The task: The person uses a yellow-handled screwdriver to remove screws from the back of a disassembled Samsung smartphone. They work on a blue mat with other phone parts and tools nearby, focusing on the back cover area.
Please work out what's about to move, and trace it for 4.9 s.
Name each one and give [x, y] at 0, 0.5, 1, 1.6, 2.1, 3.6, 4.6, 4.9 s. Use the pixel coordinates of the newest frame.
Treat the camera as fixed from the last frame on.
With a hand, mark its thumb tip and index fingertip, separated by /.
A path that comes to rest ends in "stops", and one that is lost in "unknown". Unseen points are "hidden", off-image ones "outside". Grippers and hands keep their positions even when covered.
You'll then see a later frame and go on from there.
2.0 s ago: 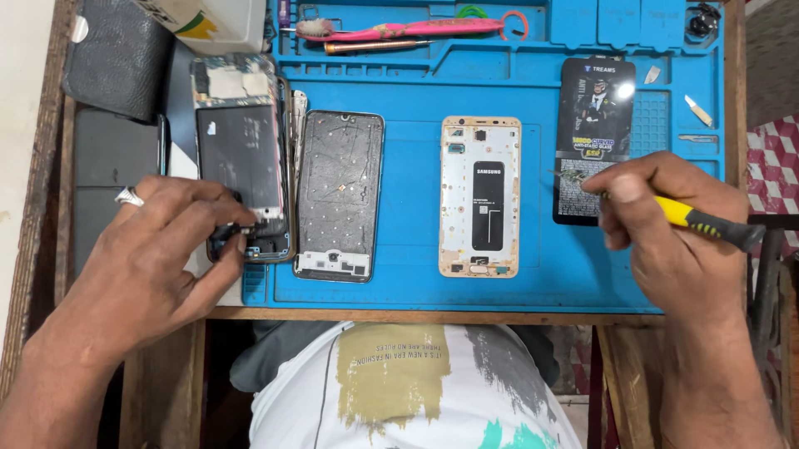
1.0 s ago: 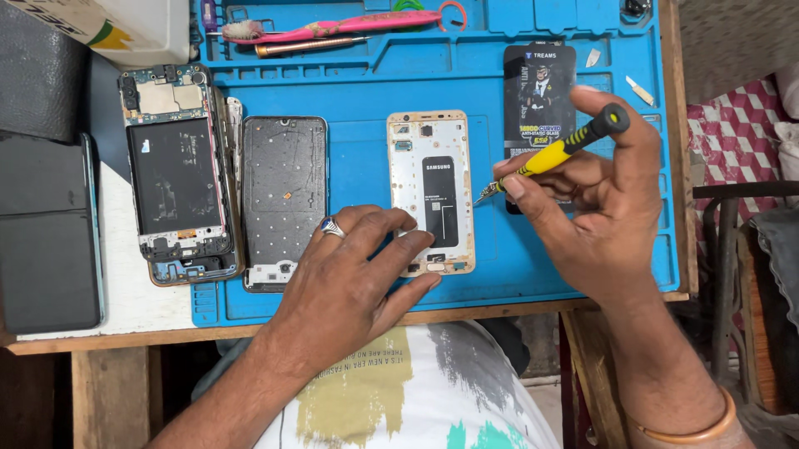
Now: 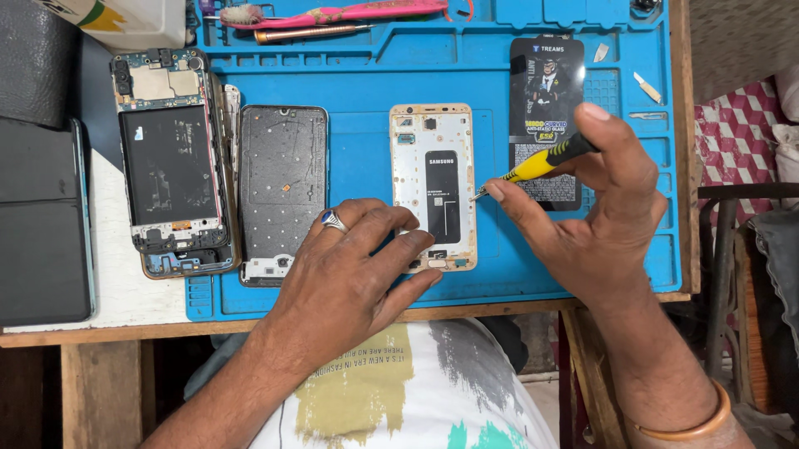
yellow and black screwdriver: [534, 166] [544, 157] [543, 160] [551, 160] [572, 151] [540, 141] [577, 166] [544, 198]
left hand: [433, 283]/[421, 245] [438, 276]/[427, 241] [442, 270]/[432, 237] [435, 283]/[424, 250] [436, 284]/[425, 252] [430, 277]/[421, 254] [439, 301]/[427, 265] [421, 304]/[414, 268]
right hand: [500, 180]/[587, 117] [521, 183]/[587, 106] [498, 185]/[580, 119] [508, 186]/[603, 124] [532, 179]/[634, 122] [504, 165]/[587, 107] [535, 209]/[641, 74] [510, 240]/[596, 114]

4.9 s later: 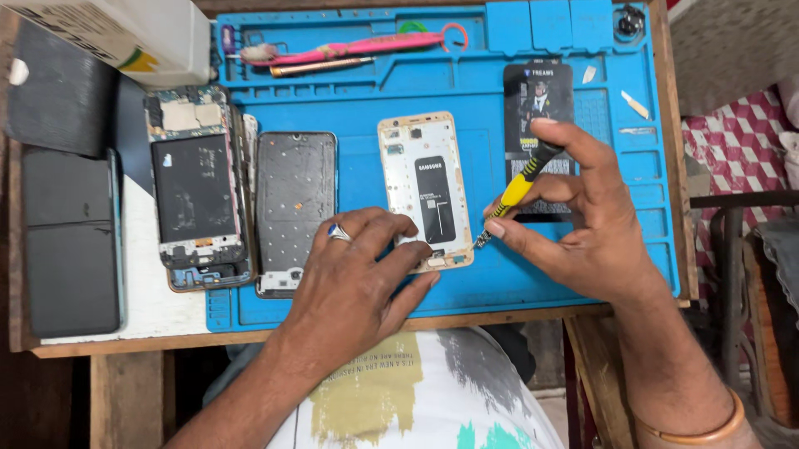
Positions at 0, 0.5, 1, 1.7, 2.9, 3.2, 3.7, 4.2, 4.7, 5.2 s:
yellow and black screwdriver: [516, 191] [505, 201] [494, 220] [461, 222] [484, 227] [506, 238] [510, 251] [528, 228] [521, 231] [506, 260]
white and gold Samsung phone: [426, 192] [417, 190] [414, 188] [412, 186] [429, 197] [424, 207] [396, 192] stops
left hand: [428, 283]/[420, 254] [421, 285]/[411, 258] [420, 283]/[410, 256] [409, 252]/[403, 251] [428, 264]/[420, 251] [426, 295]/[417, 267] [404, 306]/[389, 272] [400, 309]/[384, 274] stops
right hand: [496, 228]/[543, 126] [485, 238]/[528, 137] [473, 246]/[519, 168] [476, 231]/[467, 191] [472, 237]/[492, 185] [503, 278]/[531, 200] [473, 269]/[555, 200] [484, 264]/[584, 159] [479, 263]/[573, 160] [484, 289]/[534, 198]

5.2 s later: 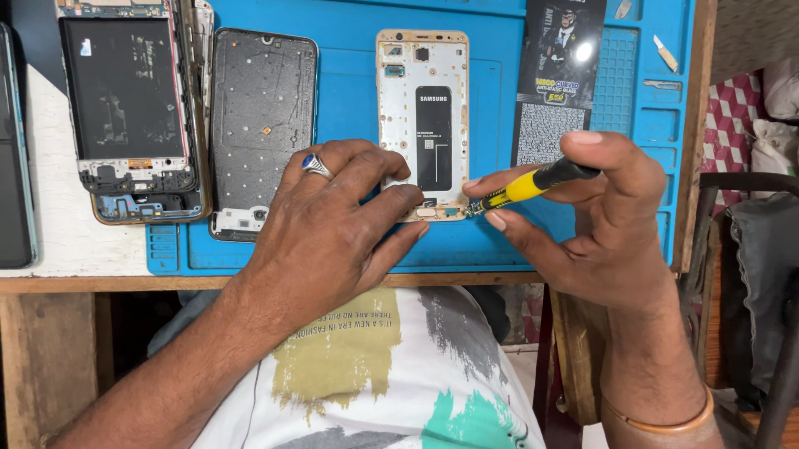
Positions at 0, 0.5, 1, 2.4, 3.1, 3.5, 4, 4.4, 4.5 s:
yellow and black screwdriver: [523, 187] [533, 171] [553, 168] [509, 191] [507, 198] [535, 170] [540, 169] [535, 171] [532, 183]
left hand: [418, 235]/[405, 203] [420, 236]/[407, 204] [418, 232]/[411, 202] [421, 231]/[422, 199] stops
right hand: [495, 216]/[560, 131] [489, 203]/[577, 109] [489, 198]/[532, 147] [468, 211]/[549, 146] [472, 217]/[545, 154] [505, 191]/[598, 120] [503, 199]/[559, 134] [501, 199]/[583, 120] [497, 204]/[594, 138]

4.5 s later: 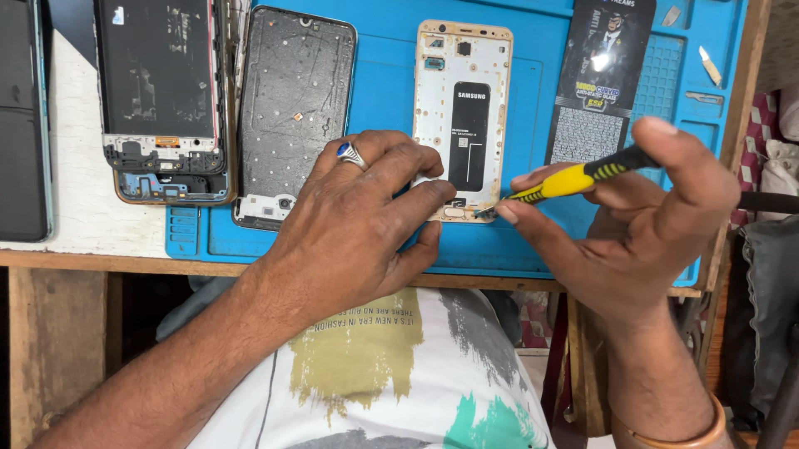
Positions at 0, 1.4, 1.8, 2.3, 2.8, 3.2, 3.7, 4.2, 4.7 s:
yellow and black screwdriver: [566, 182] [533, 191] [520, 205] [520, 203] [552, 175] [549, 187] [522, 205] [509, 219] [505, 212]
white and gold Samsung phone: [459, 121] [456, 125] [457, 128] [456, 130] [457, 134] [469, 143] [479, 143] stops
left hand: [430, 230]/[440, 197] [420, 231]/[446, 182] [420, 231]/[446, 179] [424, 227]/[436, 115] [431, 234]/[442, 115] [437, 244]/[456, 132] stops
right hand: [521, 203]/[646, 135] [494, 210]/[591, 149] [482, 220]/[571, 166] [479, 220]/[567, 161] [513, 193]/[575, 147] [513, 200]/[581, 134] [490, 218]/[574, 158] [474, 234]/[544, 171] [470, 229]/[542, 168]

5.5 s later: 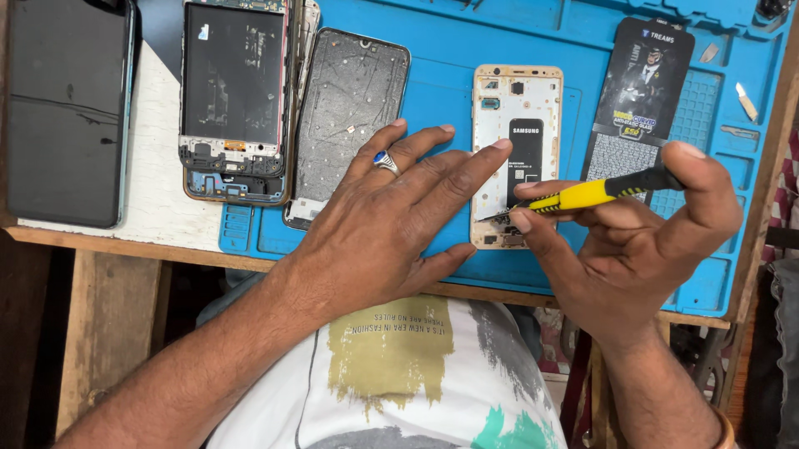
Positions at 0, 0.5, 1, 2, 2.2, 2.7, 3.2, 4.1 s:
yellow and black screwdriver: [583, 195] [569, 200] [555, 199] [590, 193] [590, 188] [581, 194] [569, 205] [561, 212]
left hand: [468, 259]/[500, 146] [472, 257]/[500, 146] [470, 256]/[503, 143] [478, 255]/[508, 138] [479, 255]/[507, 144] [488, 254]/[514, 147] stops
right hand: [532, 211]/[663, 166] [521, 214]/[638, 168] [511, 221]/[607, 160] [541, 207]/[664, 160] [545, 208]/[674, 164] [532, 213]/[653, 167] [522, 224]/[618, 175] [521, 221]/[616, 166]

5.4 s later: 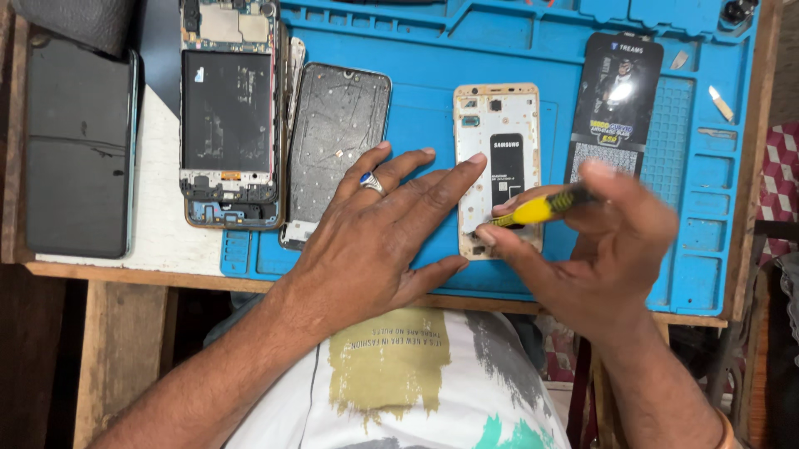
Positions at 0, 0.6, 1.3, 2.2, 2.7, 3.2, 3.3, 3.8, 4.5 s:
yellow and black screwdriver: [533, 211] [572, 148] [549, 155] [546, 155] [530, 152] [533, 154] [532, 159] [534, 152] [573, 138]
left hand: [466, 269]/[475, 162] [471, 271]/[443, 123] [470, 267]/[445, 149] [475, 269]/[455, 182] [472, 270]/[456, 180] [474, 267]/[456, 178] [472, 268]/[456, 179] [477, 268]/[459, 163] [478, 271]/[455, 170]
right hand: [497, 225]/[590, 156] [534, 174]/[645, 122] [517, 181]/[618, 121] [511, 176]/[607, 124] [503, 182]/[579, 107] [497, 182]/[586, 111] [494, 180]/[581, 124] [490, 172]/[598, 95] [529, 161]/[653, 87]

